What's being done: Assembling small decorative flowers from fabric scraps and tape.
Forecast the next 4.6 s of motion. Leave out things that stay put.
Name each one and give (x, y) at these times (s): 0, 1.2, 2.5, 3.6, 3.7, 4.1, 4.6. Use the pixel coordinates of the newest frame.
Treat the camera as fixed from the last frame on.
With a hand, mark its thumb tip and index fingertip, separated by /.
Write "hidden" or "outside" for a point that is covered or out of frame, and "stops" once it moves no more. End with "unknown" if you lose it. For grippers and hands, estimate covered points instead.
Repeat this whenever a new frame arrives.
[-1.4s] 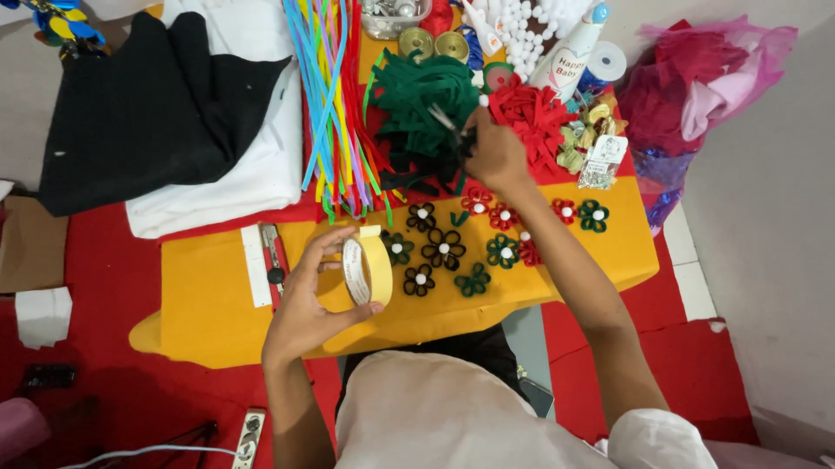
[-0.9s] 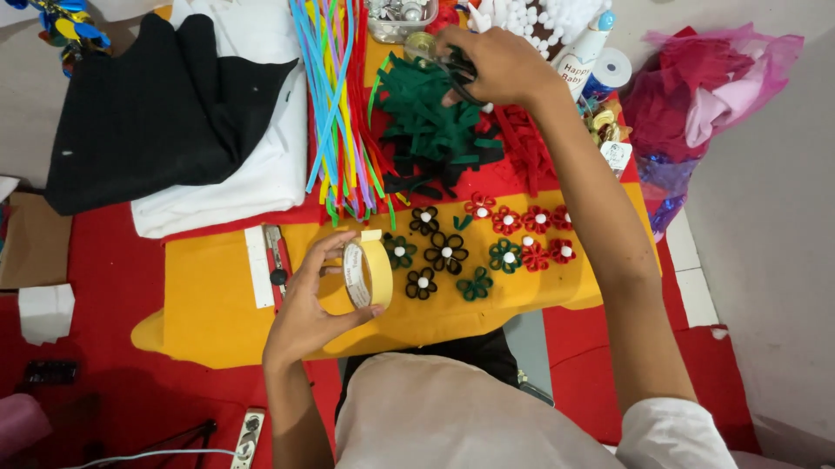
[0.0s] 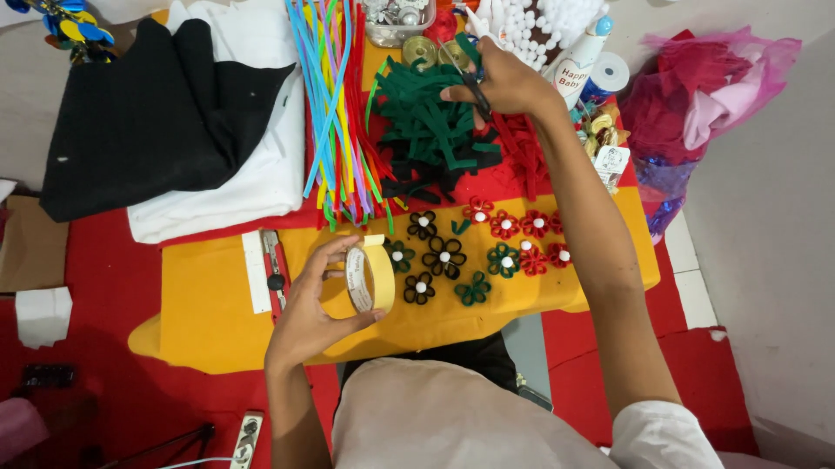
yellow tape roll: (369, 278) (374, 281) (456, 323) (462, 352) (460, 360) (452, 353) (448, 333)
black-handled scissors: (468, 81) (467, 83) (514, 293) (507, 315) (506, 319) (505, 329) (502, 320)
left hand: (382, 317)/(357, 240) (386, 320)/(363, 244) (446, 375)/(455, 275) (463, 396)/(480, 306) (454, 340)/(486, 313) (457, 325)/(480, 317) (456, 318)/(463, 311)
right hand: (446, 98)/(477, 72) (449, 103)/(477, 78) (538, 360)/(506, 271) (527, 377)/(507, 305) (518, 378)/(504, 306) (530, 370)/(511, 309) (514, 379)/(512, 286)

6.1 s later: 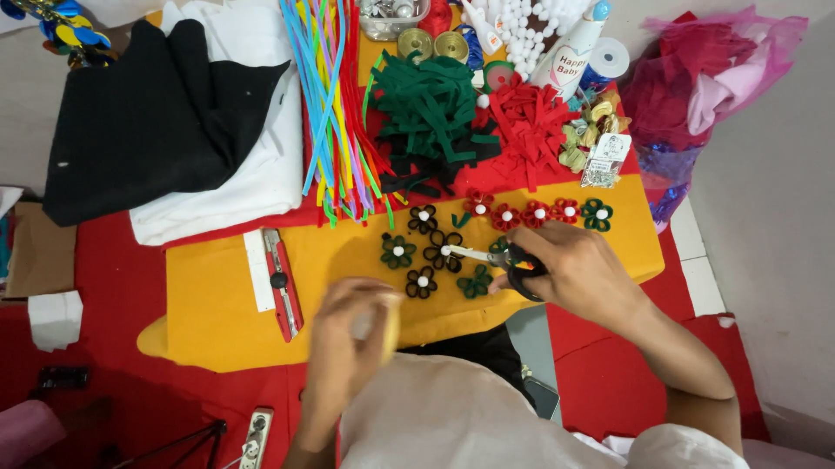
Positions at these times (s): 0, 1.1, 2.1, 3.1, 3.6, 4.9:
yellow tape roll: (378, 326) (346, 288) stops
black-handled scissors: (502, 262) (493, 277) (462, 131) stops
small piece of yellow tape: (462, 251) (451, 275) (402, 282) (447, 298) (524, 225) (532, 239)
folded green felt petal: (461, 220) (461, 220) (461, 220) (461, 220) (461, 220) (486, 252)
left hand: (390, 307)/(400, 296) (428, 281)/(429, 264) (396, 277)/(387, 277) (432, 288)/(434, 296) (462, 255)/(458, 253) (483, 266)/(464, 229)
right hand: (504, 281)/(513, 239) (516, 286)/(495, 249) (479, 167)/(479, 102) (452, 287)/(453, 289) (533, 224)/(535, 227) (490, 261)/(538, 242)

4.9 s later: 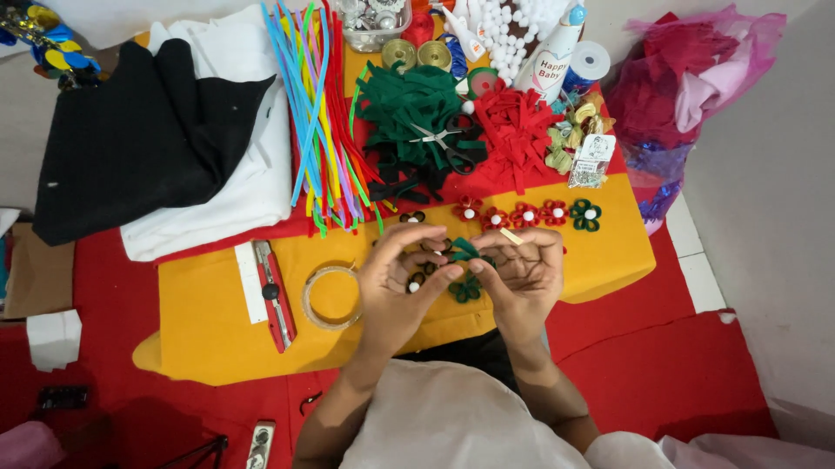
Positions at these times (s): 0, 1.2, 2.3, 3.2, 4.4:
small piece of yellow tape: (510, 236) (451, 292) (446, 277) hidden hidden
folded green felt petal: (463, 250) (448, 290) (445, 282) (443, 278) (448, 252)
left hand: (461, 264)/(441, 229) (447, 293)/(440, 285) (445, 291)/(440, 283) (431, 284)/(427, 268) (442, 253)/(439, 241)
right hand: (470, 260)/(516, 239) (453, 283)/(461, 282) (457, 254)/(458, 234) (456, 275)/(462, 268) (467, 259)/(471, 249)

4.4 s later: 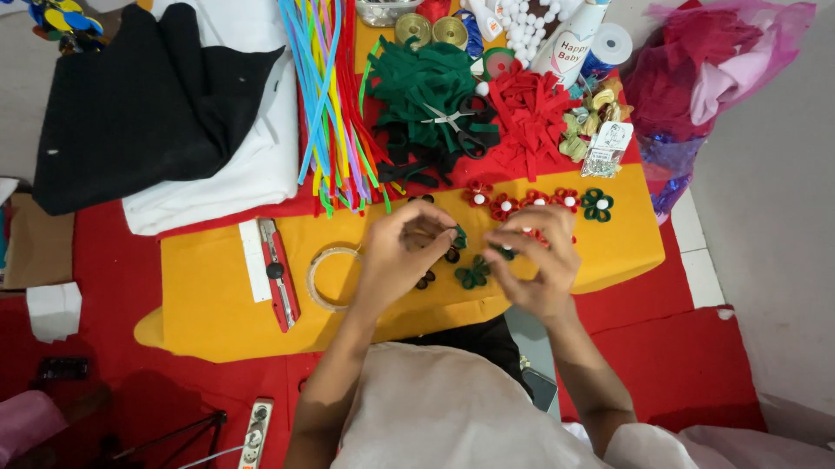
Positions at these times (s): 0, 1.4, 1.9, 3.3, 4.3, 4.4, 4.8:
folded green felt petal: (459, 238) (474, 262) stops
left hand: (453, 239)/(451, 226) (462, 263)/(467, 261) (464, 257)/(465, 259) (471, 259)/(471, 258) (465, 280)/(471, 252) (467, 276)/(471, 250) (408, 240)/(409, 243)
right hand: (481, 246)/(485, 236) (489, 264)/(487, 259) (488, 265)/(491, 263) (487, 264)/(490, 259) (490, 273)/(490, 257) (490, 270)/(489, 254) (513, 142)/(509, 140)

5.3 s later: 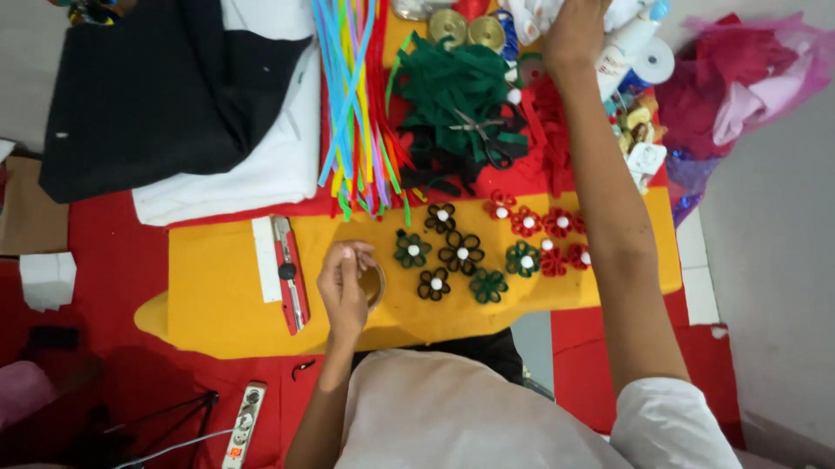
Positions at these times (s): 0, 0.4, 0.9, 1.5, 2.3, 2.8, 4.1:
yellow tape roll: (355, 281) (355, 281) (355, 281) (355, 281) (355, 281) (355, 281) (447, 360)
left hand: (349, 250)/(371, 249) (352, 247)/(371, 249) (356, 245)/(369, 246) (366, 249)/(371, 248) (371, 249)/(370, 239) (372, 250)/(371, 239) (460, 406)/(460, 321)
right hand: (560, 19)/outside (563, 11)/(561, 8) (540, 20)/outside (572, 135)/(561, 128) (488, 287)/(492, 277) (493, 286)/(494, 283) (470, 338)/(478, 334)

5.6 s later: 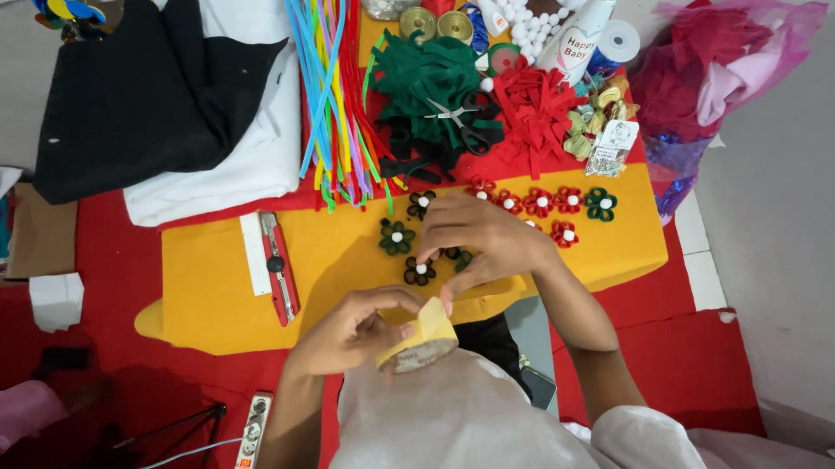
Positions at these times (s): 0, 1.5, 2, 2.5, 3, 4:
yellow tape roll: (417, 347) (332, 279) stops
black-handled scissors: (461, 116) (547, 112) (537, 199) (532, 227) (529, 227) (544, 224)
green felt strip: hidden hidden hidden hidden (439, 103) (468, 204)
left hand: (406, 329)/(423, 318) (429, 128)/(431, 113) (416, 93)/(421, 84) (441, 93)/(442, 90) (435, 105)/(433, 99) (441, 201)/(441, 189)
right hand: (438, 311)/(417, 262) (513, 122)/(533, 107) (504, 203)/(517, 189) (500, 231)/(510, 216) (496, 235)/(505, 216) (481, 209)/(506, 203)

